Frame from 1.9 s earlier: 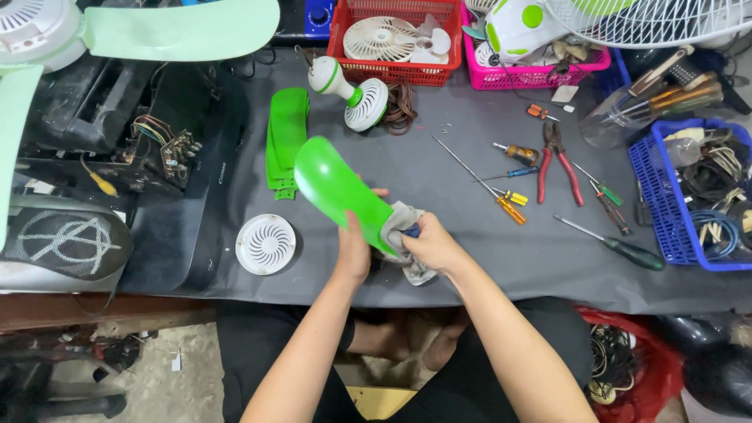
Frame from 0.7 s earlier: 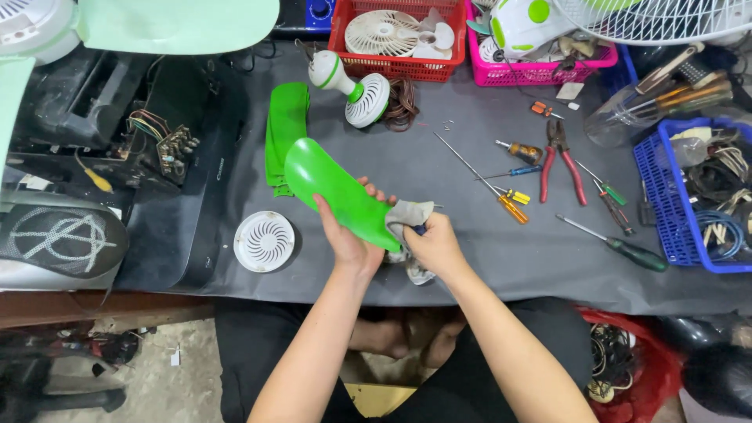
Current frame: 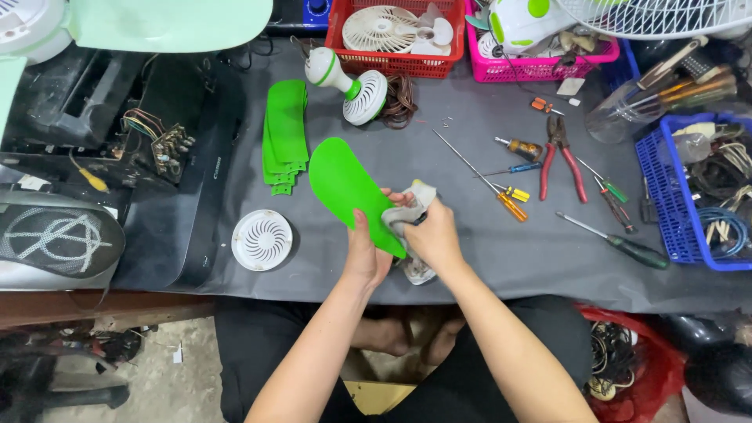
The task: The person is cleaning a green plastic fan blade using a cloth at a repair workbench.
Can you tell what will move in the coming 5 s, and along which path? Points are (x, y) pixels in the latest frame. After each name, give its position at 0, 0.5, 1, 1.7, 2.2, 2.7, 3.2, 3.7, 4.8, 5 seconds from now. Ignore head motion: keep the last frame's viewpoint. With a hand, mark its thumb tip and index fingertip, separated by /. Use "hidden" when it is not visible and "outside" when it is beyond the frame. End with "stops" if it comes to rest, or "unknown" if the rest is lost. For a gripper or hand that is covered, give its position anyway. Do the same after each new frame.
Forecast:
green plastic fan blade: (354, 195) (341, 186) (344, 197) (340, 190) (364, 175) (398, 231) (412, 244) (397, 224) (400, 182) (393, 234)
gray, blue and yellow cloth: (408, 217) (394, 226) (401, 234) (392, 218) (393, 220) (424, 194) (432, 199) (442, 211) (398, 211) (425, 185)
left hand: (354, 208)/(388, 189) (336, 198)/(369, 180) (336, 205)/(370, 189) (306, 181)/(359, 166) (336, 182)/(396, 170) (383, 204)/(409, 206) (379, 225)/(394, 225) (394, 217)/(402, 218) (349, 189)/(399, 209) (365, 210)/(414, 246)
right hand: (389, 221)/(405, 202) (380, 232)/(394, 213) (400, 224)/(407, 220) (398, 236)/(392, 225) (377, 271)/(358, 222) (410, 228)/(395, 186) (442, 213)/(441, 153) (441, 184)/(431, 168) (370, 260)/(358, 215) (414, 209)/(414, 160)

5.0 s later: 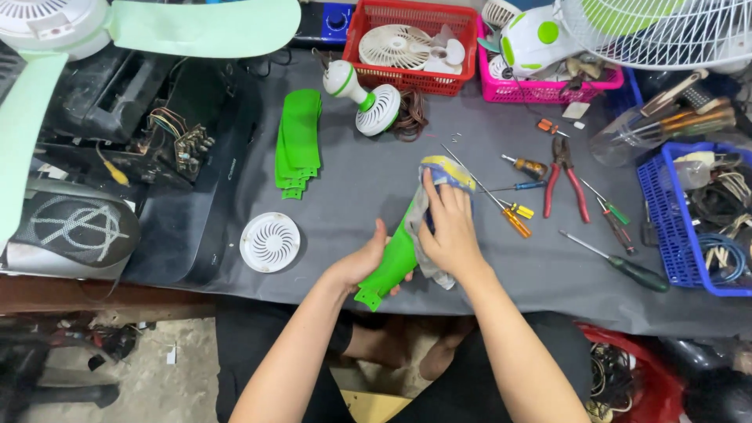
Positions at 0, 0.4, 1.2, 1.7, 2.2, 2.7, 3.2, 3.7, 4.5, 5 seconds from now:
green plastic fan blade: (401, 244) (414, 244) (358, 184) (348, 178) (394, 240) (401, 251) (410, 251) (395, 263) (411, 225) (418, 205)
gray, blue and yellow cloth: (435, 197) (448, 192) (407, 216) (398, 229) (418, 205) (435, 196) (457, 208) (424, 207) (457, 220) (457, 220)
left hand: (375, 219)/(421, 257) (397, 235)/(423, 263) (342, 170)/(385, 168) (324, 179)/(370, 159) (371, 211)/(420, 248) (384, 231)/(423, 260) (377, 234)/(429, 268) (379, 242)/(416, 245) (419, 233)/(431, 243) (404, 231)/(412, 214)
right hand: (423, 221)/(426, 174) (438, 204)/(443, 168) (410, 248)/(393, 230) (390, 270)/(371, 245) (412, 230)/(400, 198) (422, 219)/(416, 181) (483, 190)/(479, 158) (408, 230)/(392, 201) (411, 226)/(415, 206) (484, 192)/(444, 195)

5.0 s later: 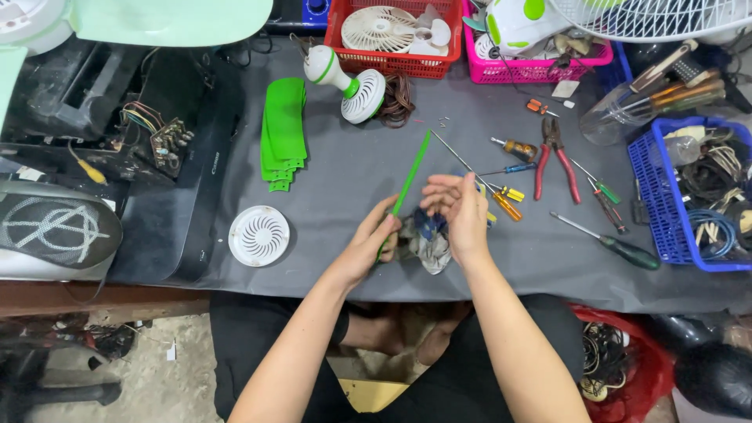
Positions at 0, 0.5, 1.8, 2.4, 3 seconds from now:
green plastic fan blade: (407, 190) (407, 200) (384, 141) (320, 142) (323, 128)
left hand: (392, 217)/(400, 200) (413, 234)/(413, 232) (333, 185)/(330, 186) (348, 196)/(336, 215) (323, 195)/(334, 216)
right hand: (471, 174)/(432, 179) (403, 205)/(411, 178) (381, 189)/(379, 180) (329, 170)/(338, 148) (279, 168)/(282, 147)

